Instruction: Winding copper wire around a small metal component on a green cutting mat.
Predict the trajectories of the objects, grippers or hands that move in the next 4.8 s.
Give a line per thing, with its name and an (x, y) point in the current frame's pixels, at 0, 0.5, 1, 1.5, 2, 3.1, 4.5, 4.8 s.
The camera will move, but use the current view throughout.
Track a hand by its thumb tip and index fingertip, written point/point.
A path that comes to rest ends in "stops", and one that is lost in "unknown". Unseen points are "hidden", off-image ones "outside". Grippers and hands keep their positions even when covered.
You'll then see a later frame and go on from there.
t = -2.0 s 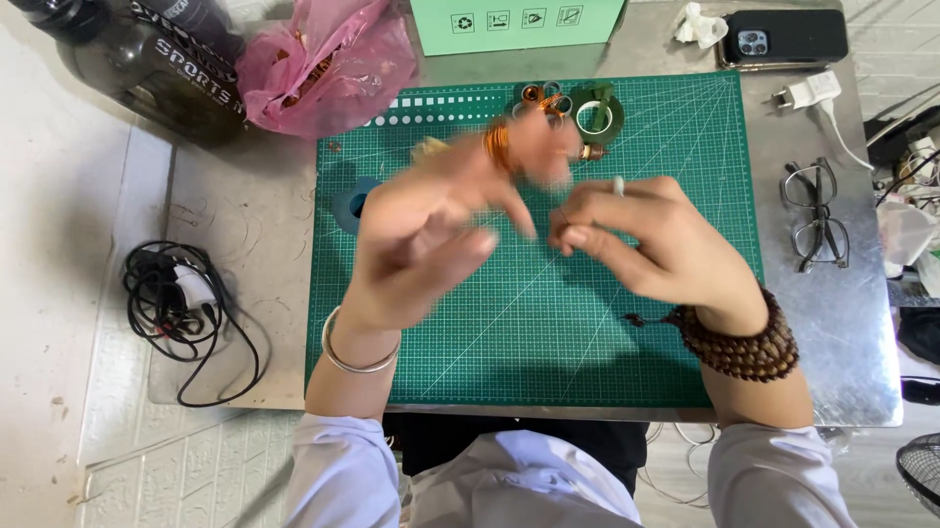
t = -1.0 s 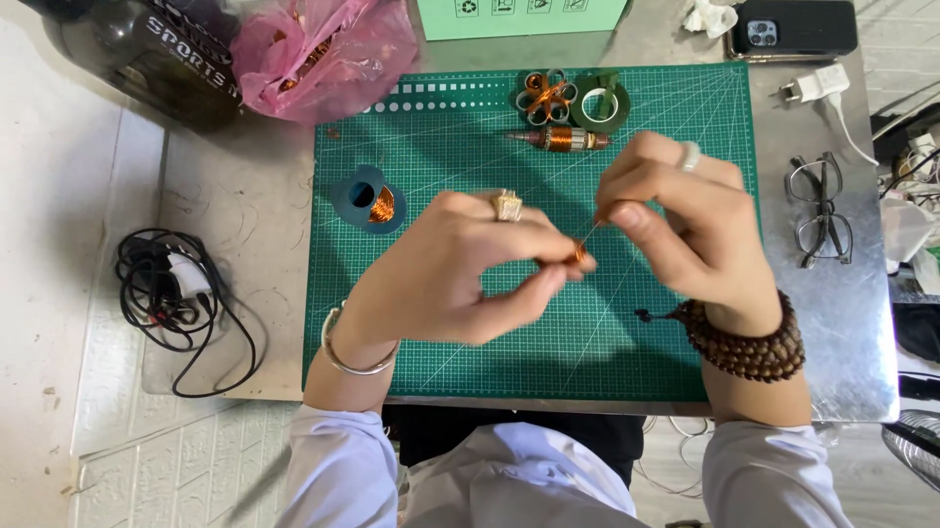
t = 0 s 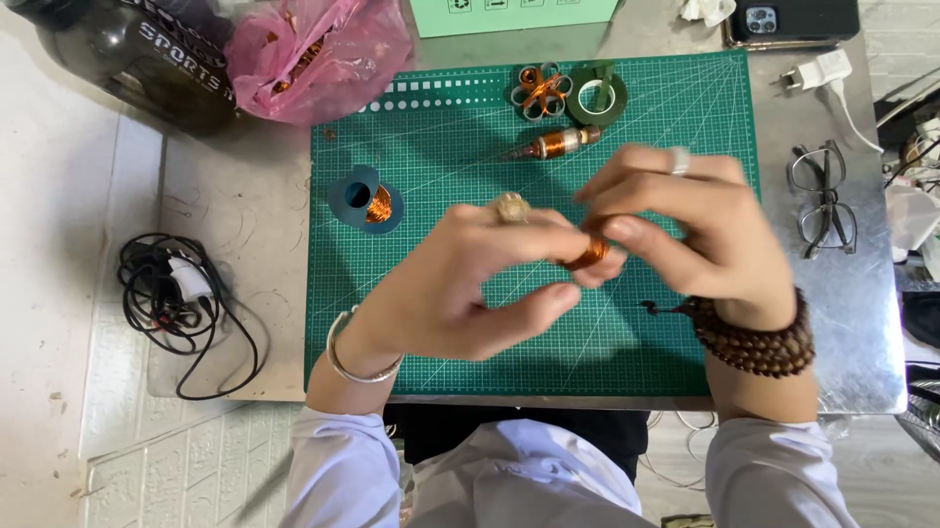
coil of copper wire: (587, 254) (573, 244) (559, 226) (532, 238) (559, 230) (505, 118) (558, 287) (504, 103)
small copper-wound motor rotor: (555, 144) (550, 129) (556, 133) (549, 131) (549, 131) (549, 131) (549, 131) (533, 145)
left hand: (577, 291)/(601, 280) (557, 274)/(584, 264) (530, 287)/(570, 250) (499, 279)/(535, 240) (526, 276)/(554, 275) (516, 203)/(520, 100) (543, 299)/(563, 315) (526, 175)/(521, 111)
right hand: (606, 224)/(594, 225) (584, 204)/(571, 212) (587, 223)/(592, 253) (564, 245)/(561, 261) (566, 228)/(580, 262) (558, 258)/(535, 252) (593, 207)/(576, 213) (560, 235)/(545, 232)

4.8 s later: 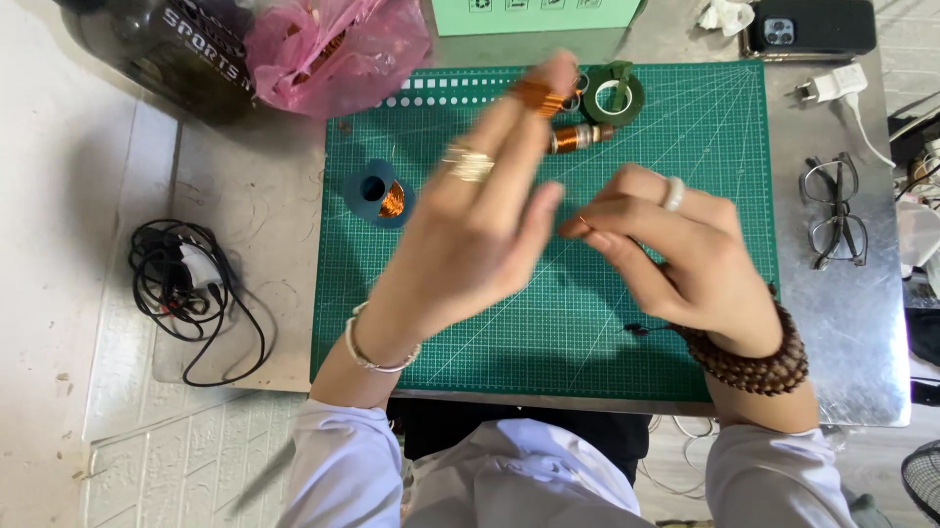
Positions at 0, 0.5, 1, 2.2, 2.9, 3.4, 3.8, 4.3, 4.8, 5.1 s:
coil of copper wire: (538, 98) (574, 215) (588, 242) (600, 233) (475, 76) (512, 103) (548, 150) (513, 114) (530, 154) (589, 277)
left hand: (554, 171)/(554, 106) (547, 283)/(583, 282) (586, 267)/(588, 275) (566, 302)/(624, 252) (518, 157)/(499, 65) (532, 189)/(537, 78) (536, 246)/(583, 157) (517, 193)/(529, 185) (515, 256)/(532, 175) (580, 298)/(594, 312)
right hand: (588, 231)/(570, 229) (616, 201)/(604, 225) (636, 178)/(617, 192) (634, 189)/(615, 195) (597, 222)/(585, 226) (592, 232)/(577, 231) (589, 227)/(584, 228) (578, 242)/(574, 246) (580, 249)/(573, 248) (630, 208)/(614, 225)

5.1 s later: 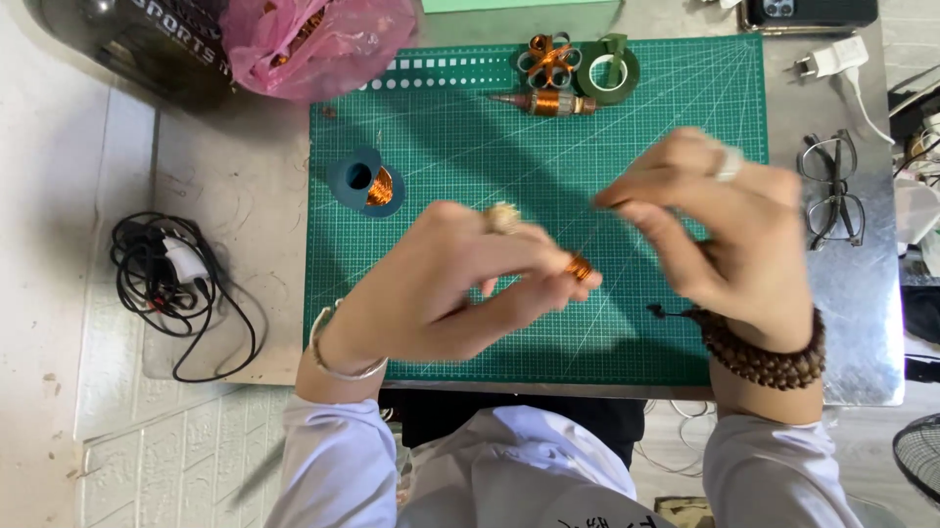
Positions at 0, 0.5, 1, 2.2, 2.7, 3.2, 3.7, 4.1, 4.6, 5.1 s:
coil of copper wire: (579, 268) (577, 274) (558, 238) (481, 167) (552, 188) (531, 160) (546, 187) (578, 219) (584, 236) (565, 211)
small copper-wound motor rotor: (546, 104) (544, 106) (544, 106) (551, 128) (527, 117) (529, 105) stops
left hand: (568, 293)/(584, 305) (504, 321)/(588, 295) (453, 304)/(572, 256) (378, 190)/(528, 137) (557, 207)/(548, 214) (497, 212)/(565, 171) (500, 230)/(560, 201) (567, 246)/(593, 242) (561, 269)/(580, 262) (547, 265)/(531, 264)
right hand: (622, 194)/(605, 212) (598, 227)/(585, 229) (600, 206)/(589, 212) (546, 231)/(524, 219) (593, 192)/(579, 190) (563, 185)/(554, 202) (589, 197)/(587, 233) (606, 173)/(596, 183) (599, 189)/(588, 200) (588, 187)/(576, 193)

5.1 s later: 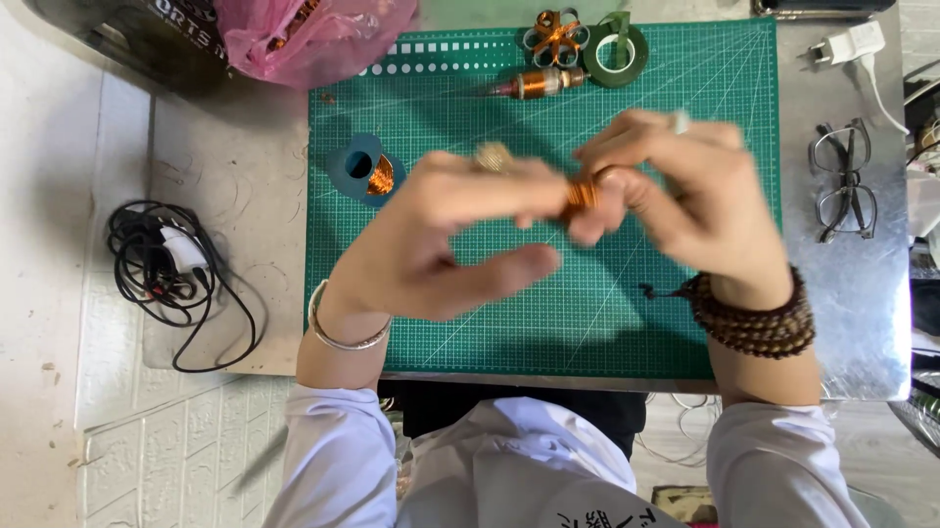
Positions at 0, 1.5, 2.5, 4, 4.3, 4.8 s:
coil of copper wire: (579, 199) (610, 261) (594, 207) (612, 279) (500, 115) (567, 138)
small copper-wound motor rotor: (538, 85) (547, 95) (491, 98) (424, 163) (416, 162) (403, 160)
left hand: (561, 256)/(543, 254) (605, 289)/(625, 285) (582, 245)/(584, 236) (602, 309)/(603, 307) (484, 167)/(529, 121) (555, 199)/(602, 125)
right hand: (602, 175)/(588, 181) (651, 167)/(631, 182) (681, 199)/(647, 224) (674, 158)/(647, 186) (574, 258)/(569, 263) (579, 249)/(572, 247)

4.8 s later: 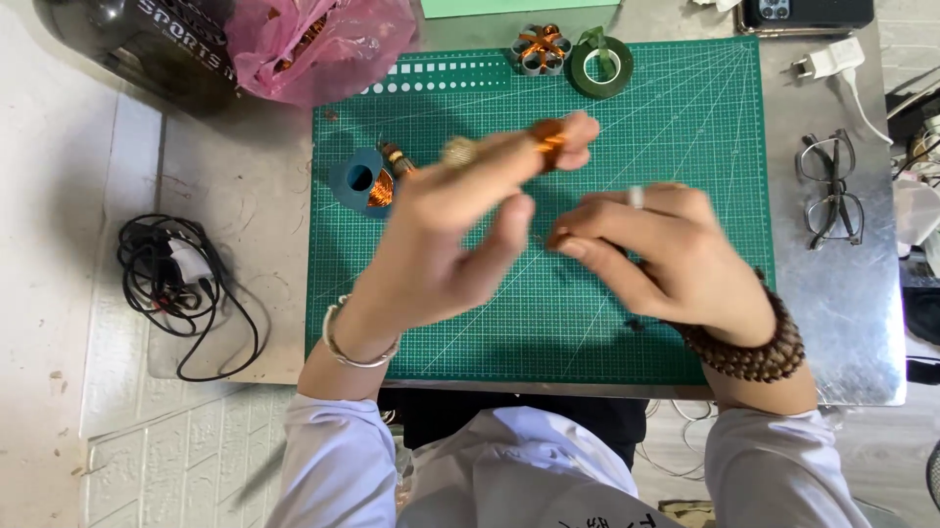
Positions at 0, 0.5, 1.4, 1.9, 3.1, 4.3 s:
coil of copper wire: (548, 144) (571, 275) (513, 217) (534, 203) (561, 219) (536, 229)
left hand: (534, 198)/(578, 130) (562, 299)/(584, 303) (528, 274)/(545, 225) (564, 242)/(529, 252) (546, 229)/(558, 226) (570, 267)/(529, 278)
right hand: (563, 248)/(558, 248) (584, 210)/(583, 227) (572, 248)/(552, 231) (606, 228)/(590, 215) (602, 239)/(604, 234) (574, 227)/(573, 213)

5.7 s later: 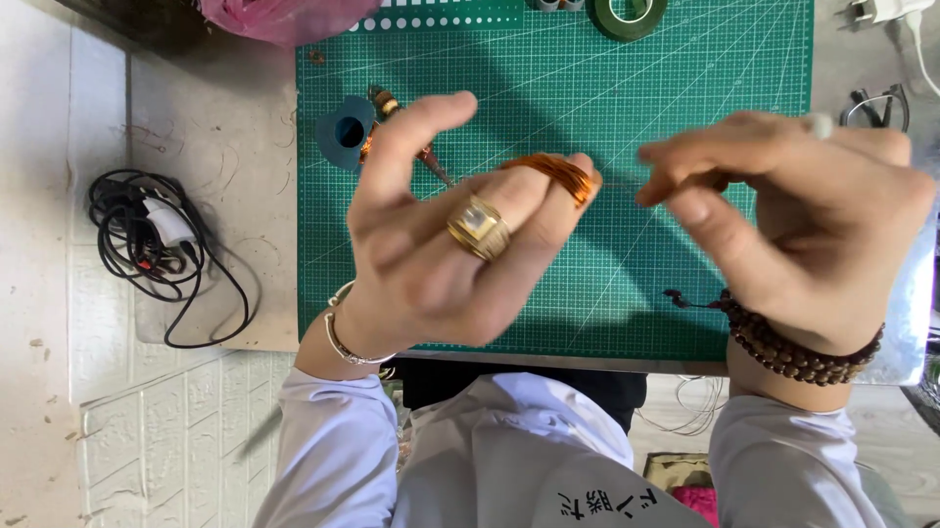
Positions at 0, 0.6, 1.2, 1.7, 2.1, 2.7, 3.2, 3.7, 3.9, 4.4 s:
coil of copper wire: (561, 175) (556, 132) (503, 117) (553, 127) (585, 219) (562, 219) (555, 123) (517, 150) (499, 173) (434, 222)
left hand: (591, 167)/(569, 173) (541, 116)/(530, 162) (483, 102)/(468, 162) (547, 127)/(516, 159) (576, 268)/(593, 245) (540, 240)/(560, 274) (538, 114)/(510, 169) (537, 164)/(507, 205) (519, 178)/(464, 215) (466, 236)/(423, 242)
right hand: (672, 178)/(654, 158) (671, 160)/(681, 204) (662, 149)/(661, 94) (611, 167)/(595, 180) (621, 147)/(607, 167) (606, 179)/(589, 179) (577, 156)/(575, 170) (553, 186)/(543, 157) (520, 168)/(517, 165) (504, 238)/(511, 234)

